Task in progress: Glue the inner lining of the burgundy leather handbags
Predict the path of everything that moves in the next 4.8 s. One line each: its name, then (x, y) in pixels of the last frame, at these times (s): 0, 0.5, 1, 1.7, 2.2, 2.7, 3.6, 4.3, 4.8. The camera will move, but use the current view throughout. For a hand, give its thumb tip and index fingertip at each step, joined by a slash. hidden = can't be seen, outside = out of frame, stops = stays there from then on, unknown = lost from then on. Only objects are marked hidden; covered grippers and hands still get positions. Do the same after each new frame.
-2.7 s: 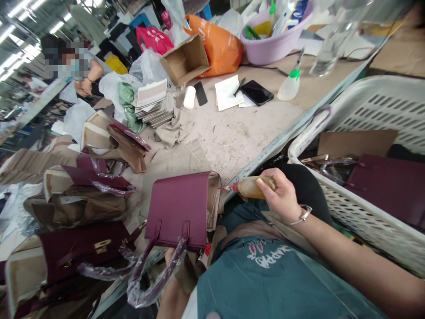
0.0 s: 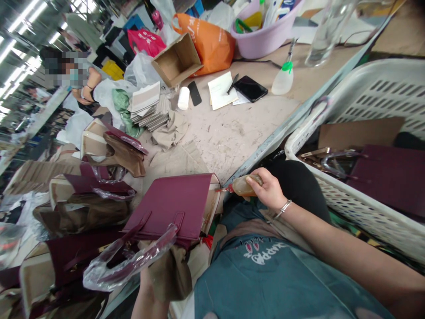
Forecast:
burgundy leather handbag: hidden hidden hidden (180, 178) (181, 172) (182, 168) (187, 165) (189, 158) (191, 157)
amber glue bottle with red nozzle: (244, 186) (243, 186) (241, 189) (244, 186) (244, 179) (246, 174) (247, 173) (252, 160) (249, 163)
right hand: (249, 178)/(251, 179) (247, 180)/(249, 179) (246, 191)/(244, 188) (251, 192)/(245, 190) (251, 183)/(248, 179) (255, 175)/(253, 171) (252, 170)/(253, 168) (258, 159)/(258, 157) (254, 159)/(254, 158)

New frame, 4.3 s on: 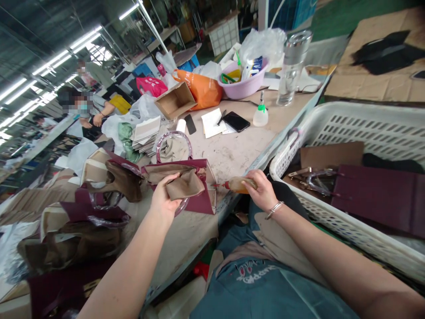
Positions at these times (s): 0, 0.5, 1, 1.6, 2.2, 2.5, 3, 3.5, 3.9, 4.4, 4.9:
amber glue bottle with red nozzle: (240, 184) (238, 186) (236, 189) (240, 167) (240, 169) (240, 164) (239, 170) (244, 165) (242, 164) (243, 170) (242, 175)
right hand: (244, 183)/(245, 181) (241, 183)/(242, 182) (240, 186)/(240, 184) (248, 169)/(248, 165) (248, 169)/(248, 167) (248, 166)/(249, 163) (246, 169)/(247, 167) (252, 163)/(254, 161) (250, 162)/(250, 160) (249, 168)/(249, 165) (247, 172)/(247, 170)

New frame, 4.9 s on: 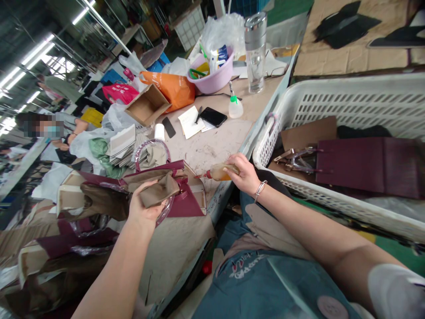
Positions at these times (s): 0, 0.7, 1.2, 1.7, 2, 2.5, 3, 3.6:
amber glue bottle with red nozzle: (222, 172) (217, 164) (222, 175) (222, 174) (222, 177) stops

